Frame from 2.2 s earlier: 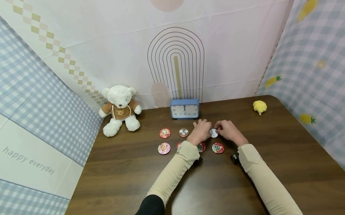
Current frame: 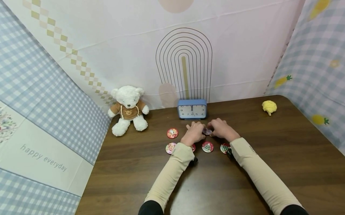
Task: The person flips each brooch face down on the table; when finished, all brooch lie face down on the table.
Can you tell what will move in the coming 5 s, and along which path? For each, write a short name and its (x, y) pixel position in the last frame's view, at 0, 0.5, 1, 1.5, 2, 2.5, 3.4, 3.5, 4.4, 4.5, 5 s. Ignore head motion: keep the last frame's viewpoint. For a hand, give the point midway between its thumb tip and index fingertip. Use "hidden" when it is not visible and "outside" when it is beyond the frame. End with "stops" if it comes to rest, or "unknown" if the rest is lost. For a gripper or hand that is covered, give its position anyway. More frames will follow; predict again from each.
left hand: (206, 134) (205, 131) (204, 127) (203, 125) (205, 129) (205, 132) (206, 133) (205, 133) (195, 132) (193, 132) (190, 134)
right hand: (210, 132) (211, 130) (209, 126) (209, 127) (207, 128) (208, 131) (209, 132) (209, 132) (195, 132) (194, 132) (193, 133)

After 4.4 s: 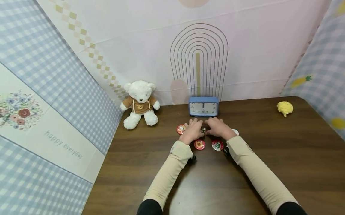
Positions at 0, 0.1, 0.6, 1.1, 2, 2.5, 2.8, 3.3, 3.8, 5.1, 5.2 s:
left hand: (205, 130) (203, 129) (200, 131) (200, 129) (198, 123) (199, 127) (199, 130) (200, 131) (195, 130) (183, 130) (183, 131)
right hand: (205, 129) (204, 130) (203, 131) (205, 129) (204, 124) (203, 127) (203, 129) (203, 130) (201, 130) (186, 131) (186, 131)

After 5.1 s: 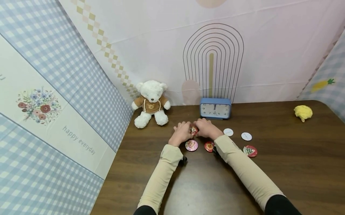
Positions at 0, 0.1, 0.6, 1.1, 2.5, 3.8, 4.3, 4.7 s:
left hand: (194, 131) (193, 132) (191, 134) (191, 133) (190, 124) (192, 131) stops
right hand: (196, 132) (196, 132) (196, 132) (198, 133) (198, 123) (196, 132) stops

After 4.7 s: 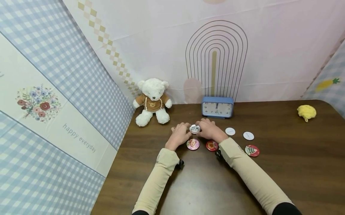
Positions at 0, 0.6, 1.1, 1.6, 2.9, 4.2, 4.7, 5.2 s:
pink round brooch: (193, 144) (193, 144) (192, 144) (192, 144) (191, 135) (191, 142) stops
left hand: (192, 130) (191, 136) (190, 145) (191, 146) (188, 138) (189, 144) (189, 145) (196, 140)
right hand: (197, 131) (196, 135) (196, 144) (196, 146) (197, 137) (196, 142) (197, 143) (203, 140)

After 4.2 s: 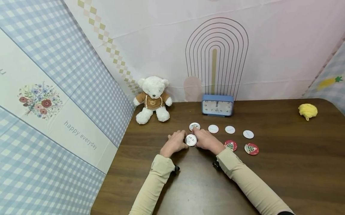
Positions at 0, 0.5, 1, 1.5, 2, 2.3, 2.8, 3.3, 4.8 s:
left hand: (189, 142) (189, 143) (196, 138) (205, 139) (209, 144) (210, 145) (210, 145) (210, 143) (207, 143)
right hand: (196, 140) (196, 142) (202, 139) (210, 139) (216, 146) (216, 147) (216, 146) (216, 144) (217, 141)

